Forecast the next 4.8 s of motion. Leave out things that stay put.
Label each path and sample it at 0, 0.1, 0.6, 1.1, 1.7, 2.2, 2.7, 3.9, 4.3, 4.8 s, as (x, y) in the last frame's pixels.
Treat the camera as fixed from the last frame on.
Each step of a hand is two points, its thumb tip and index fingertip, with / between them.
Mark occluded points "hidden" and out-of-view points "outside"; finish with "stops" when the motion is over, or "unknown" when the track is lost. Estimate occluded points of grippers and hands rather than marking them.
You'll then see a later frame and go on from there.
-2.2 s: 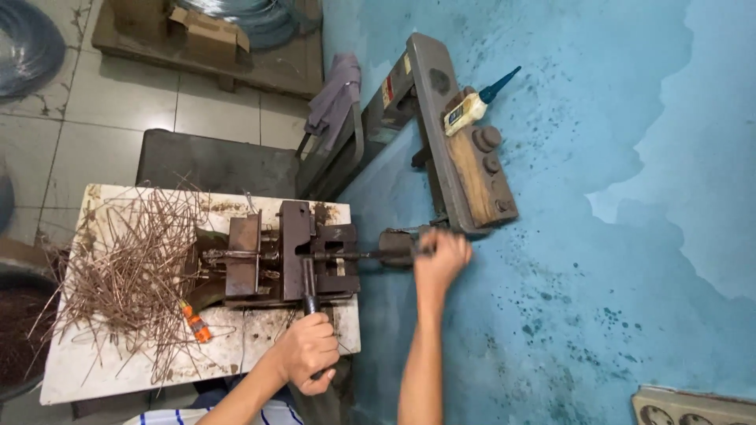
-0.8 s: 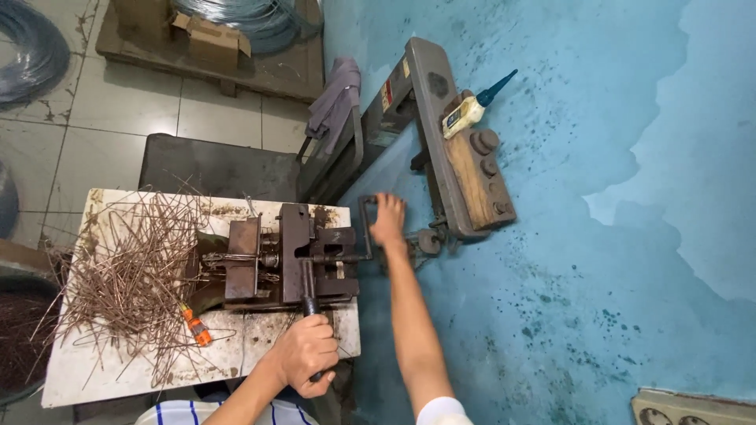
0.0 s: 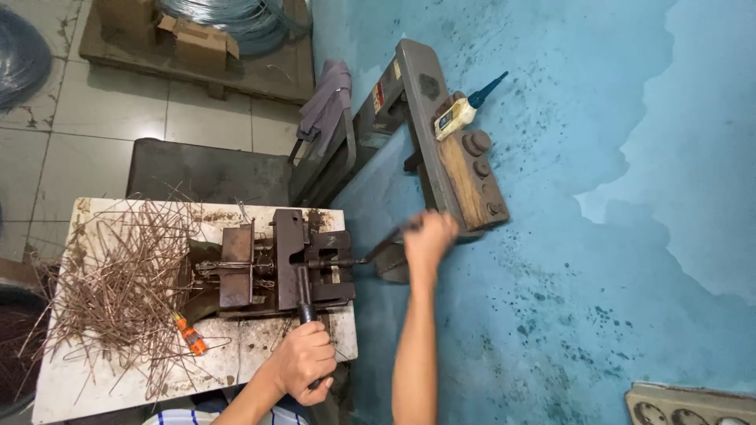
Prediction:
metal hand crank: (382, 247) (375, 233) (361, 260) (378, 289) (373, 231) (366, 232) (365, 264) (362, 274) (363, 272) (368, 272)
hinged metal clamp lever with black handle: (302, 288) (305, 286) (306, 289) (304, 290) (307, 286) (308, 291) (308, 293) (318, 285) (299, 165) (293, 154)
left hand: (335, 377)/(323, 373) (336, 373)/(324, 370) (334, 378)/(323, 371) (333, 380)/(321, 375) (336, 377)/(324, 371) (338, 378)/(323, 372) (338, 382)/(327, 375) (288, 299)/(297, 252) (273, 190)/(278, 183) (283, 180)/(276, 185)
right hand: (411, 222)/(417, 218) (395, 199)/(398, 196) (360, 258)/(361, 246) (410, 325)/(403, 319) (391, 195)/(392, 195) (373, 200)/(379, 188) (362, 272)/(363, 268) (354, 305)/(360, 289) (350, 307)/(361, 282) (369, 261)/(365, 265)

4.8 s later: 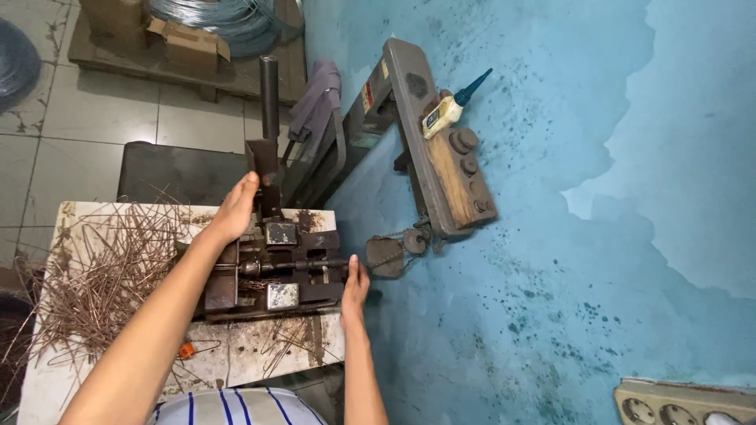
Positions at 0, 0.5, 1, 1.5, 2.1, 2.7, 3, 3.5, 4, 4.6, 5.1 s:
left hand: (257, 170)/(253, 177) (261, 199)/(242, 191) (201, 210)/(203, 218) (197, 206)/(192, 222) (152, 221)/(143, 224) (149, 256)/(147, 250) (161, 294)/(167, 267) (166, 290)/(174, 270) (166, 256)/(160, 239) (162, 270)/(162, 249) (162, 284)/(170, 272)
right hand: (353, 254)/(350, 259) (367, 247)/(363, 254) (262, 271)/(268, 263) (252, 271)/(251, 270) (263, 268)/(251, 238) (259, 265)/(255, 242) (253, 260)/(252, 250) (247, 261)/(246, 254) (248, 261)/(245, 260) (243, 262)/(244, 255) (239, 263)/(241, 257)

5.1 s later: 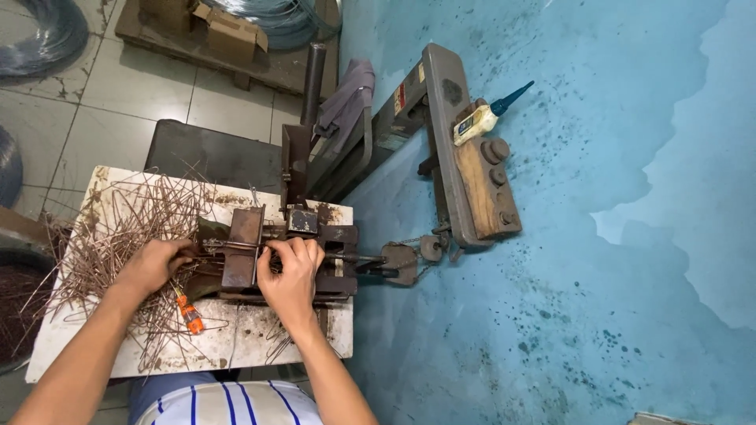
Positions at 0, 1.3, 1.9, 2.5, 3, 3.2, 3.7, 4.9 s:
short bent copper wire: hidden hidden hidden hidden hidden hidden (246, 239) (268, 247)
left hand: (186, 262)/(194, 251) (174, 260)/(195, 243) (153, 271)/(185, 263) (148, 302)/(167, 271) (129, 282)/(153, 248) (140, 245)/(145, 209) (228, 227)/(217, 198) (241, 278)/(254, 248)
right hand: (265, 251)/(268, 245) (262, 251)/(265, 246) (261, 252)/(263, 247) (260, 252)/(262, 247) (261, 253)/(263, 248) (264, 249)/(267, 240) (254, 257)/(261, 228) (279, 250)/(285, 249)

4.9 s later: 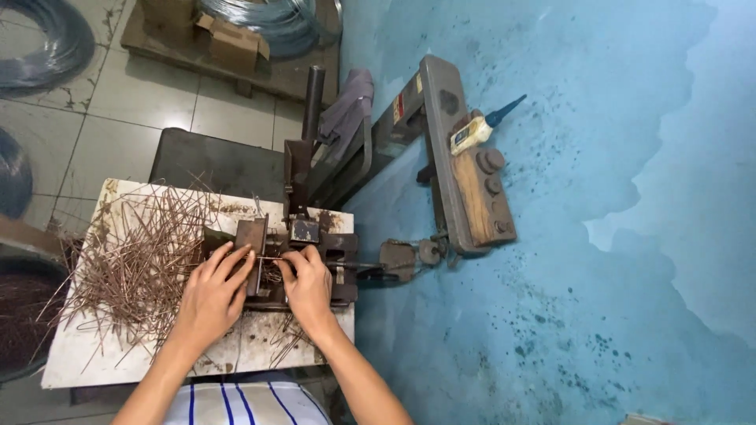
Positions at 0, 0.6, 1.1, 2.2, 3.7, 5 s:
left hand: (241, 288)/(254, 259) (246, 291)/(252, 254) (245, 290)/(256, 255) (242, 287)/(253, 258) (257, 305)/(254, 264) (259, 299)/(263, 266)
right hand: (278, 261)/(283, 259) (298, 269)/(290, 261) (307, 274)/(277, 255) (253, 310)/(271, 273) (269, 281)/(269, 261) (375, 252)/(401, 264)

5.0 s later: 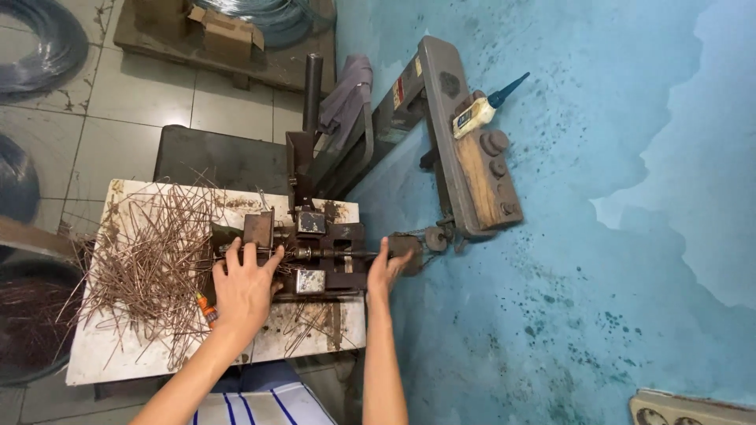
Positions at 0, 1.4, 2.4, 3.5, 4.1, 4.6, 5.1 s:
left hand: (275, 290)/(276, 257) (290, 288)/(273, 236) (289, 283)/(267, 242) stops
right hand: (386, 239)/(412, 250) (369, 244)/(391, 263) (359, 248)/(382, 254) (363, 244)/(375, 245) (353, 246)/(383, 258) (359, 243)/(378, 248) (354, 252)/(383, 257)

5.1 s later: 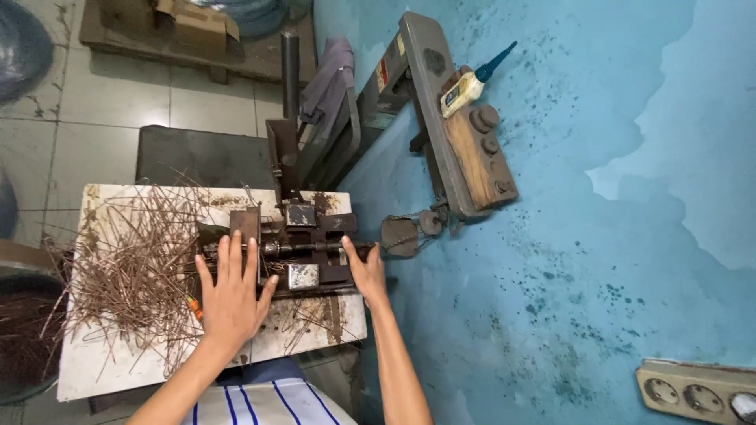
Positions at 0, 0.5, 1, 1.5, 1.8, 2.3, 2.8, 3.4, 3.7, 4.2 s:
metal hand crank: (366, 248) (368, 247) (367, 247) (369, 247) (372, 249) (371, 271) (388, 220) (369, 271) (393, 260) (368, 241)
hinged metal clamp lever with black handle: (289, 123) (289, 123) (300, 158) (308, 270) stops
left hand: (279, 277)/(255, 243) (260, 147)/(258, 156) (292, 167)/(274, 162) (281, 294)/(304, 248) (285, 314)/(312, 254) (336, 342)/(321, 335) (331, 338)/(327, 331) (329, 339)/(320, 334) (328, 338)/(323, 333) (327, 336)/(317, 333)
right hand: (345, 241)/(376, 245) (350, 239)/(377, 245) (350, 245)/(375, 244) (366, 240)/(375, 245) (366, 272)/(371, 249) (358, 316)/(372, 312) (416, 199)/(420, 204) (375, 312)/(372, 306) (430, 281)/(426, 283) (365, 206)/(367, 201)

